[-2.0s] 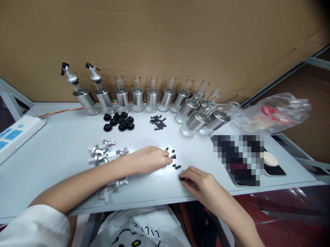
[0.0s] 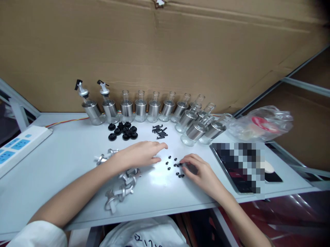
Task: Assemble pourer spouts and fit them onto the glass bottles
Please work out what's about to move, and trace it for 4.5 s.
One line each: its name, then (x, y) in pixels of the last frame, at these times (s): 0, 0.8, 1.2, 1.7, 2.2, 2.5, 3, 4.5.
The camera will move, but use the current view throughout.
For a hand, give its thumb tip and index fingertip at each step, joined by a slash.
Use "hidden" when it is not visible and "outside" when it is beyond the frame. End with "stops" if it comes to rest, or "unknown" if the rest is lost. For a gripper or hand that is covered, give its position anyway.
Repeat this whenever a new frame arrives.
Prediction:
silver pourer spout body: (113, 152) (113, 152) (113, 152) (113, 152) (119, 151) (122, 147) (147, 142) (154, 161)
small black spout tip: (181, 165) (184, 152) (157, 139) (160, 143) (161, 145) (161, 145) hidden hidden
left hand: (159, 158)/(166, 150) (140, 136)/(143, 132) (119, 139)/(123, 137) (103, 148)/(113, 149) (112, 148)/(118, 147) (118, 145)/(121, 144) (143, 141)/(144, 144) (151, 171)/(154, 166)
right hand: (184, 165)/(179, 164) (184, 154)/(181, 153) (160, 141)/(157, 142) (162, 145)/(158, 145) (163, 146)/(159, 146) (162, 146)/(159, 146) (165, 144)/(157, 147) (154, 155)/(154, 160)

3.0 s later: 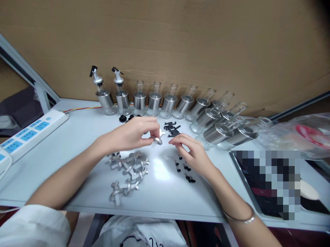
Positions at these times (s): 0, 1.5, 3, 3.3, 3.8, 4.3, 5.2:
silver pourer spout body: (158, 139) (164, 159) stops
left hand: (154, 137)/(155, 141) (160, 171)/(164, 167) (161, 172)/(166, 162) (162, 172)/(166, 162) (162, 172)/(166, 163) (161, 171)/(166, 163) (162, 174)/(166, 164)
right hand: (178, 143)/(169, 145) (166, 155)/(164, 159) (173, 147)/(171, 147) (172, 150)/(167, 150) (172, 150)/(167, 150) (173, 153)/(172, 140) (173, 152)/(169, 151)

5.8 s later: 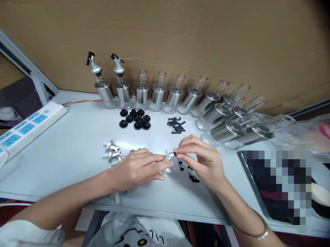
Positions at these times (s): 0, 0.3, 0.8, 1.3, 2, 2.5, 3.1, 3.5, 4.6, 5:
silver pourer spout body: (169, 160) (169, 160) (169, 160) (169, 160) (169, 161) (168, 159) (168, 155) (169, 150) (167, 151) (169, 149)
left hand: (164, 176)/(169, 166) (165, 176)/(170, 166) (164, 177)/(170, 166) (165, 179)/(171, 166) (165, 177)/(170, 166) (162, 171)/(168, 166) (162, 167)/(165, 162) (147, 140)/(148, 137) (134, 126)/(136, 126) (134, 126)/(137, 127)
right hand: (176, 154)/(173, 153) (176, 154)/(173, 154) (177, 155)/(176, 157) (178, 154)/(173, 153) (176, 155)/(173, 154) (175, 155)/(174, 155) (169, 154)/(170, 162) (177, 149)/(176, 155) stops

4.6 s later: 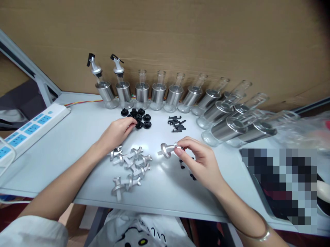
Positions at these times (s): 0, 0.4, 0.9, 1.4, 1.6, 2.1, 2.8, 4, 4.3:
silver pourer spout body: (167, 150) (169, 147) (170, 148) (168, 150) (169, 149) (167, 152) (166, 153) (165, 154) (173, 150)
black ribbed stopper: (139, 121) (140, 122) (159, 149) (156, 149) (155, 148) (157, 150) (157, 150) (158, 152) (167, 151)
left hand: (134, 125)/(137, 125) (134, 125)/(137, 126) (147, 147)/(152, 150) (147, 147)/(141, 146) (147, 146)/(140, 146) (148, 148)/(139, 151) (147, 150)/(143, 157) (148, 152)/(148, 161) (153, 150)/(154, 145)
right hand: (175, 149)/(175, 153) (177, 147)/(175, 151) (178, 147)/(176, 149) (174, 151)/(173, 155) (175, 151)/(173, 154) (172, 155)/(171, 159) (170, 157)/(166, 160) (168, 159)/(171, 168) (174, 145)/(176, 163)

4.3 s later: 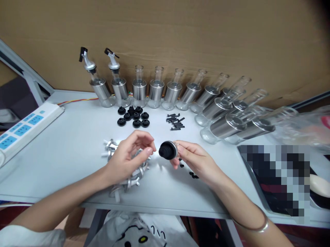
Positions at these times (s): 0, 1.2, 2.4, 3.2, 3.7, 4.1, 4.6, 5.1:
silver pourer spout body: (173, 149) (163, 154) (162, 159) (161, 161) (161, 159) (161, 161) (163, 156) (162, 152)
black ribbed stopper: (167, 151) (163, 158) (162, 164) (161, 166) (161, 165) (161, 165) (164, 165) (162, 160)
left hand: (151, 150)/(153, 144) (162, 164)/(160, 161) (155, 169)/(155, 163) (154, 171)/(154, 166) (156, 169)/(157, 165) (157, 169)/(155, 165) (157, 167)/(160, 161) (161, 163)/(164, 154)
right hand: (174, 145)/(176, 162) (165, 164)/(161, 153) (164, 172)/(162, 160) (165, 176)/(165, 165) (164, 171)/(162, 159) (164, 172)/(158, 160) (164, 172)/(163, 159) (163, 166)/(165, 156)

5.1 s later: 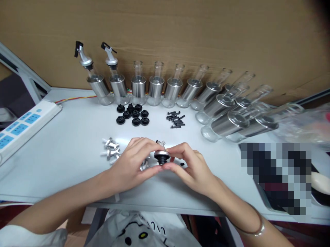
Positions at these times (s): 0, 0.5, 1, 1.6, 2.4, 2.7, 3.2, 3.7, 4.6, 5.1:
silver pourer spout body: (162, 151) (166, 153) (165, 150) (166, 153) (166, 153) (165, 151) (161, 148) (157, 141) (158, 144) (159, 140)
black ribbed stopper: (162, 159) (162, 163) (162, 161) (162, 162) (162, 164) (161, 163) (158, 158) (156, 151) (159, 153) (160, 150)
small black spout tip: (157, 142) (164, 140) (161, 138) (164, 141) (166, 141) (163, 139) (158, 135) (153, 130) (149, 136) (156, 128)
black flip lever: (175, 127) (175, 127) (174, 132) (169, 140) (173, 144) (173, 144) (164, 136) (160, 131) (155, 136) (160, 129)
left hand: (161, 162)/(164, 153) (158, 164)/(170, 159) (158, 163)/(170, 154) (158, 163)/(170, 157) (159, 165)/(171, 158) (159, 166)/(170, 157) (157, 160)/(165, 149) (158, 156)/(162, 143) (153, 151)/(163, 143) (156, 155)/(160, 137)
right hand: (163, 165)/(165, 155) (178, 126)/(171, 124) (174, 126)/(171, 129) (169, 136)/(163, 134) (168, 142)/(164, 138) (172, 141)/(166, 138) (162, 159)/(163, 135) (160, 161)/(163, 137) (159, 159)/(159, 146) (160, 158)/(164, 144)

